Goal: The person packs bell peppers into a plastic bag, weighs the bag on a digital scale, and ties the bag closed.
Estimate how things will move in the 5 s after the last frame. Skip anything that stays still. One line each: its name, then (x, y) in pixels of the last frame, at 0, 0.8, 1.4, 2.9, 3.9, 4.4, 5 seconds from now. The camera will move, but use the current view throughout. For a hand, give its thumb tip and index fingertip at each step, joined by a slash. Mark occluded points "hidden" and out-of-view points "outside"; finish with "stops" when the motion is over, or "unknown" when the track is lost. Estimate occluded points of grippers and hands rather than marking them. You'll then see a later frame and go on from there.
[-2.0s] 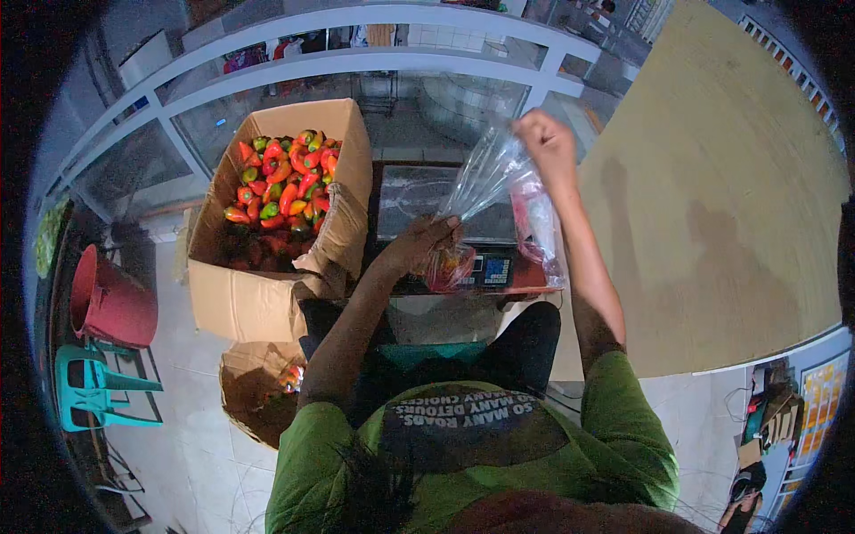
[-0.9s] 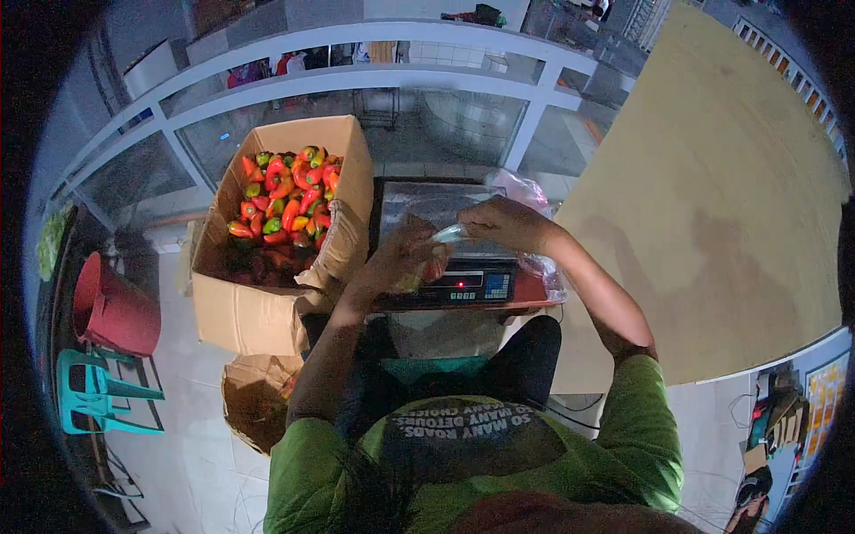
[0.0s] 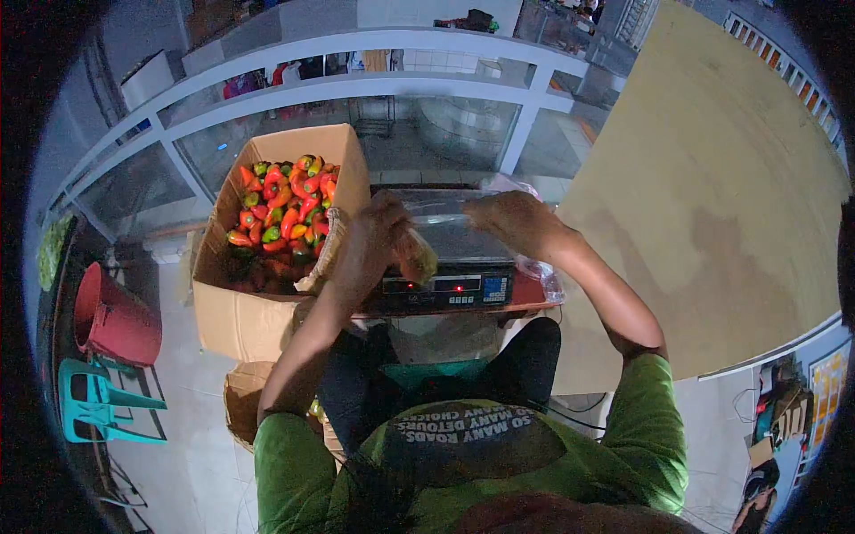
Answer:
clear plastic bag of peppers: (414, 254) (474, 252) (471, 212) (490, 229) (525, 217) (462, 232) (504, 269)
left hand: (403, 225)/(406, 222) (474, 197)/(471, 186) (439, 181)/(435, 176) (462, 205)/(455, 200) (510, 168)/(506, 167) (477, 209)/(467, 208) (518, 215)/(518, 205)
right hand: (479, 227)/(483, 222) (506, 160)/(504, 151) (447, 240)/(446, 225) (469, 249)/(459, 260) (528, 198)/(486, 190) (506, 219)/(503, 227) (525, 192)/(508, 187)

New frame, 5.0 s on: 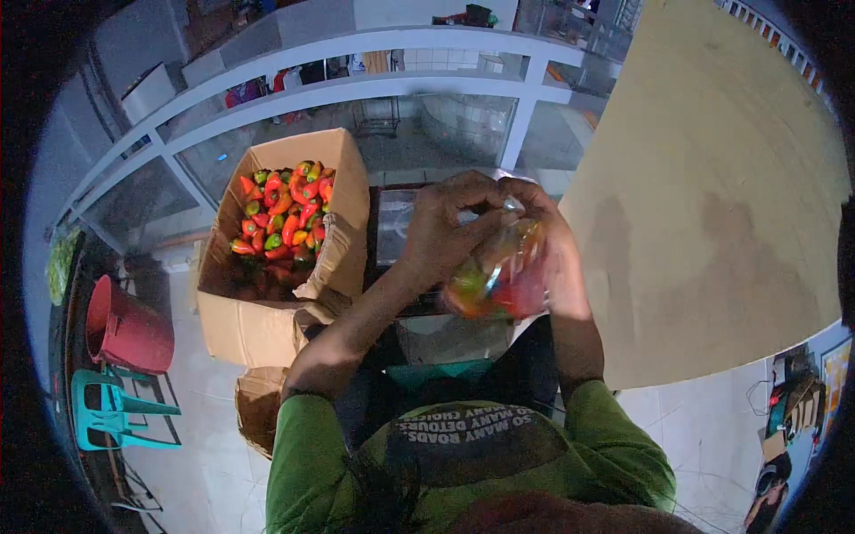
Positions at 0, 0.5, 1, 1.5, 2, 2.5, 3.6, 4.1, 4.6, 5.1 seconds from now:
clear plastic bag of peppers: (497, 271) (456, 229) (483, 280) (476, 207) (447, 242) (465, 262) (483, 232) (450, 232) (445, 226) (459, 235)
left hand: (508, 216)/(507, 205) (456, 211)/(452, 207) (479, 207)/(474, 193) (464, 187)/(457, 184) (441, 221)/(436, 211) (468, 196)/(465, 189) (449, 220)/(448, 226) (448, 214)/(446, 219) (443, 209)/(440, 211) (448, 210)/(443, 203)
right hand: (518, 189)/(501, 184) (474, 236)/(468, 237) (503, 193)/(496, 196) (475, 212)/(464, 212) (456, 222)/(458, 209) (481, 193)/(473, 190) (460, 235)/(455, 232) (461, 216)/(467, 214) (455, 217)/(459, 214) (463, 199)/(463, 200)

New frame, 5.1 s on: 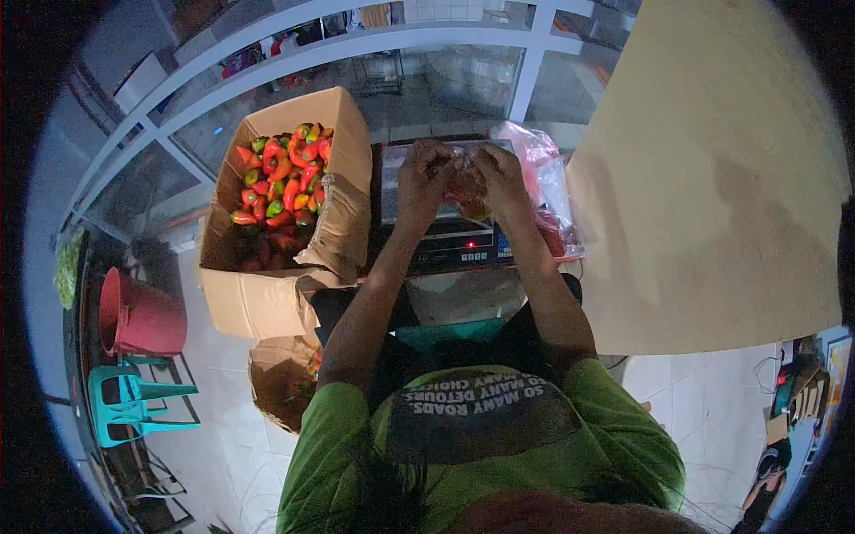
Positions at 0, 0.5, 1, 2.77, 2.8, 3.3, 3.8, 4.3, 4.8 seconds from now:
clear plastic bag of peppers: (466, 190) (462, 178) (461, 176) (469, 197) (469, 197) (464, 217) (473, 217) (466, 221) (477, 213)
left hand: (453, 163)/(447, 157) (452, 162)/(448, 157) (457, 167)/(461, 157) (462, 170)/(458, 162) (462, 170)/(459, 162) (462, 172)/(461, 163) (468, 181)/(468, 165) (469, 179)/(465, 164) (477, 193)/(473, 177)
right hand: (470, 152)/(470, 153) (465, 156)/(470, 152) (471, 152)/(474, 145) (479, 165)/(484, 155) (479, 165)/(485, 155) (483, 171)/(484, 164) (489, 168)/(482, 160) (474, 180)/(474, 174) (477, 178)/(483, 177)

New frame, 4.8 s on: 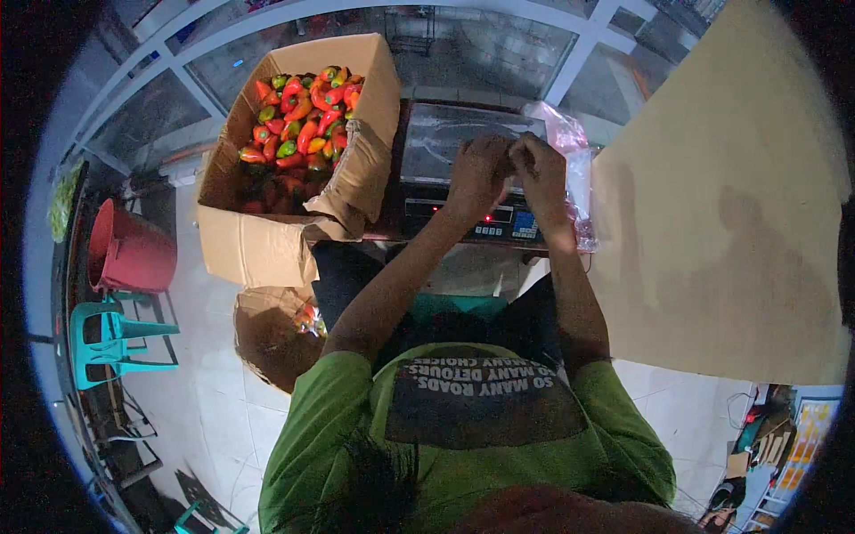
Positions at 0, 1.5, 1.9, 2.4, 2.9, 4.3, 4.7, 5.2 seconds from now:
clear plastic bag of peppers: (504, 187) (470, 226) (473, 274) (468, 299) (257, 315) hidden hidden hidden
left hand: (507, 167)/(507, 150) (483, 192)/(486, 183) (489, 236)/(495, 218) (475, 261)/(476, 247) (199, 287)/(202, 284) (290, 290)/(287, 291) (309, 273)/(296, 276) (312, 273)/(302, 284)
right hand: (512, 152)/(517, 152) (503, 191)/(503, 189) (513, 217)/(510, 234) (491, 231)/(498, 253) (539, 178)/(534, 183) (592, 231)/(594, 225) (591, 207)/(587, 197) (573, 202)/(579, 203)

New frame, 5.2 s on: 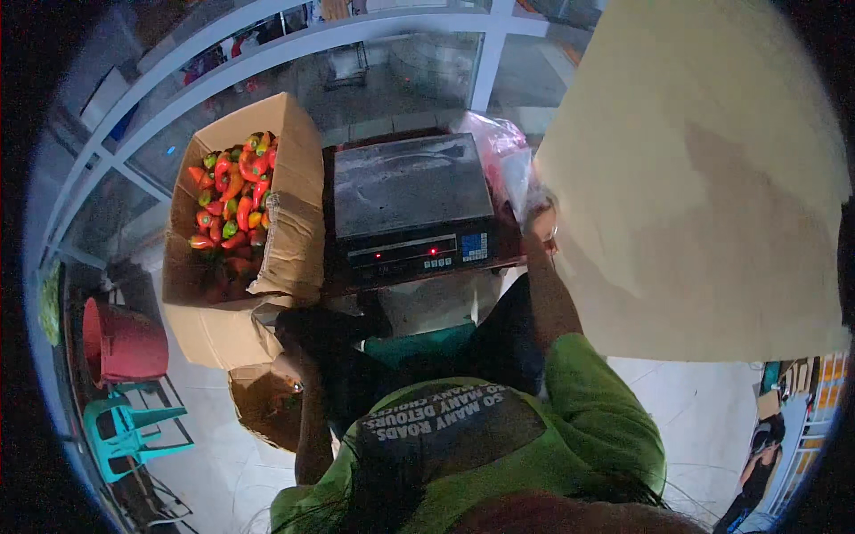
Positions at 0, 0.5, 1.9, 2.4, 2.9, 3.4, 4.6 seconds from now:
empty clear plastic bag: (521, 184) (527, 178) (537, 171) (537, 151) (561, 150) (546, 133) (388, 216)
left hand: (289, 334)/(283, 345) (288, 329)/(285, 343) (297, 324)/(304, 341) (303, 332)/(294, 333) (306, 326)/(304, 331) (319, 346)/(309, 340) (274, 219)/(296, 226)
right hand: (532, 204)/(538, 203) (539, 173)/(530, 171) (554, 172)/(560, 169) (569, 104)/(575, 108) (609, 87)/(606, 88) (604, 78)/(594, 78) (506, 177)/(505, 175)

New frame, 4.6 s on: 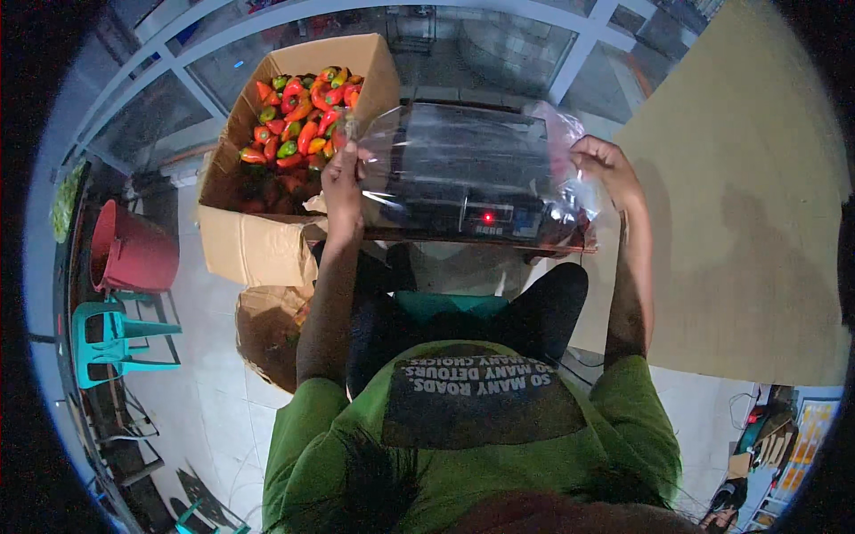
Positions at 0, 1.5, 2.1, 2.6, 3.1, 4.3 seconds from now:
empty clear plastic bag: (465, 167) (481, 194) (495, 192) (495, 204) (481, 204) (480, 235)
left hand: (350, 143)/(368, 157) (466, 128)/(461, 120) (483, 156)/(484, 154) (489, 163)/(478, 166) (481, 151)/(474, 161) (478, 159)/(473, 169)
right hand: (576, 161)/(575, 159) (501, 149)/(506, 156) (521, 160)/(524, 158) (515, 172)/(519, 163) (498, 164)/(507, 166) (493, 175)/(493, 172)

